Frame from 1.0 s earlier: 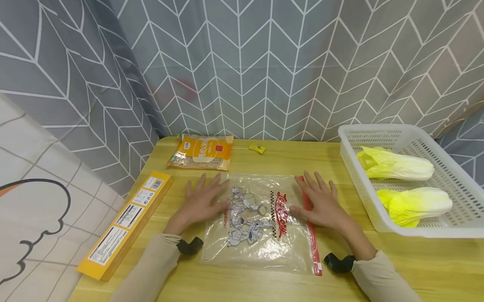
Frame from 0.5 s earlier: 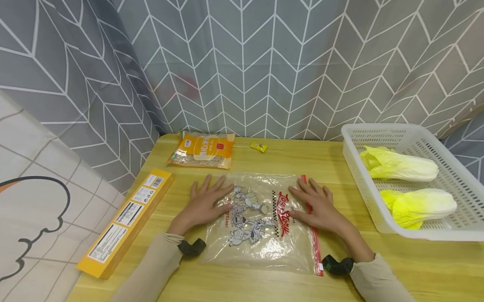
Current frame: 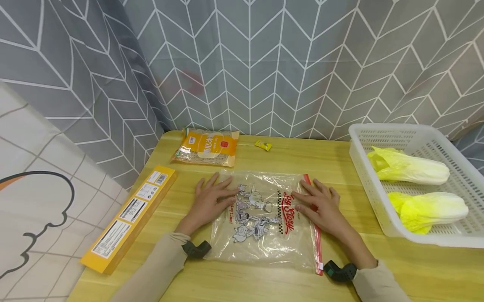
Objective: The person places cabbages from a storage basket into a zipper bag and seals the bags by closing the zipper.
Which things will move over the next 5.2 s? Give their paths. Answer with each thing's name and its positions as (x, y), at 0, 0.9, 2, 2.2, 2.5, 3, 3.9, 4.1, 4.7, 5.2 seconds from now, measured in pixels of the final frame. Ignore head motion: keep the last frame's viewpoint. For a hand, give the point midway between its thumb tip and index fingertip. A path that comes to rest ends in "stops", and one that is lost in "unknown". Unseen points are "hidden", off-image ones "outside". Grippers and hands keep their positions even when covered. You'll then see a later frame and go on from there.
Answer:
clear Toy Story zipper bag with red zipper: (264, 219) (265, 217) (262, 202) (261, 202) (260, 201) (260, 198) (253, 193) (250, 190) (247, 183) (245, 180)
left hand: (235, 195) (235, 196) (229, 185) (229, 186) (232, 191) (241, 207) (239, 205) (234, 200) (226, 190) (220, 185)
right hand: (293, 200) (295, 201) (287, 199) (287, 198) (286, 198) (285, 196) (284, 195) (284, 195) (280, 200) (278, 202)

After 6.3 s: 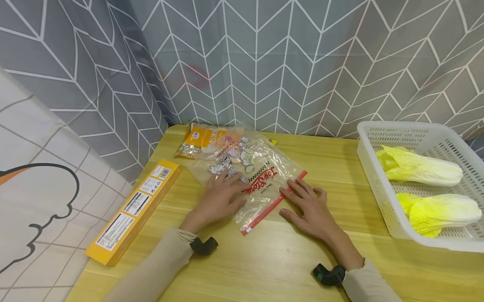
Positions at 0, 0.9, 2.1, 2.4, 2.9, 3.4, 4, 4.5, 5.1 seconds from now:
clear Toy Story zipper bag with red zipper: (245, 174) (245, 173) (245, 171) (245, 170) (244, 169) (242, 169) (238, 167) stops
left hand: (247, 194) (253, 215) (254, 212) (254, 210) (253, 210) stops
right hand: (280, 201) (282, 197) (282, 196) (282, 197) (281, 198) (281, 197) (282, 197) (284, 193) (299, 181)

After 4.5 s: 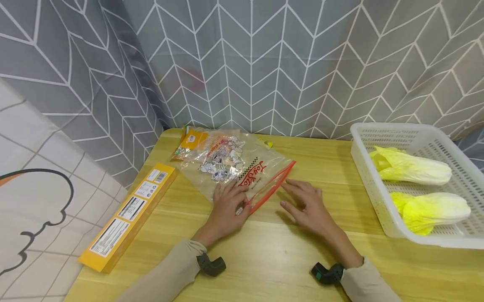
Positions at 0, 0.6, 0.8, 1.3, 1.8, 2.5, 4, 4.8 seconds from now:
right hand: (280, 194) (294, 182) (304, 177) (339, 167) (388, 168) (422, 193) (422, 194) (433, 196)

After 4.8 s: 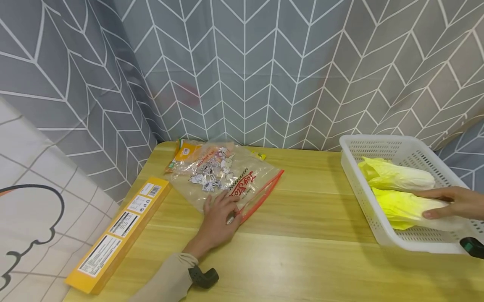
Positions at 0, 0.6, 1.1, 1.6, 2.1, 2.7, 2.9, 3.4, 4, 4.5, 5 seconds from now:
yellow and white napa cabbage: (419, 210) (417, 193) (416, 179) (415, 166) (376, 160) (327, 161) (314, 162) (289, 186) (271, 191) (262, 194) (261, 195)
left hand: (238, 219) (235, 216) (233, 214) (232, 212) (232, 212) (232, 212) (232, 212) (232, 212) (233, 211) (228, 208) (225, 202)

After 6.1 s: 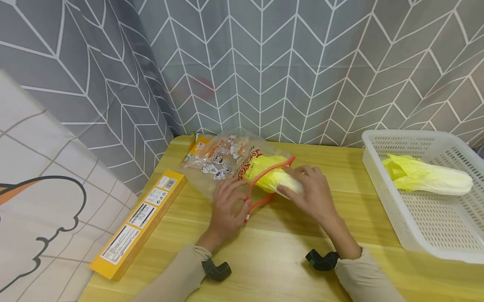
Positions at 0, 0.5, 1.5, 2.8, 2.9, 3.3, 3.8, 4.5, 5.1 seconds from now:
clear Toy Story zipper bag with red zipper: (236, 166) (238, 162) (237, 161) (234, 156) (233, 157) stops
yellow and white napa cabbage: (272, 176) (270, 174) (271, 174) (245, 166) (244, 166) (242, 167) (237, 169) (234, 162) (230, 167)
right hand: (280, 179) (279, 177) (282, 181) (258, 176) (257, 177) (255, 180) (252, 181) (251, 178) (248, 183)

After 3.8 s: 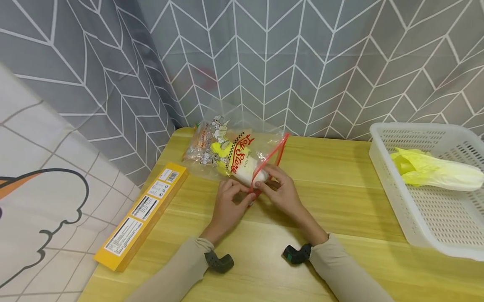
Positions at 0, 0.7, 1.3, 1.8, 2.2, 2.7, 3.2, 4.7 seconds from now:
right hand: (255, 175) (254, 173) (251, 177) (260, 174) (276, 169) (292, 161) (317, 147) (442, 140)

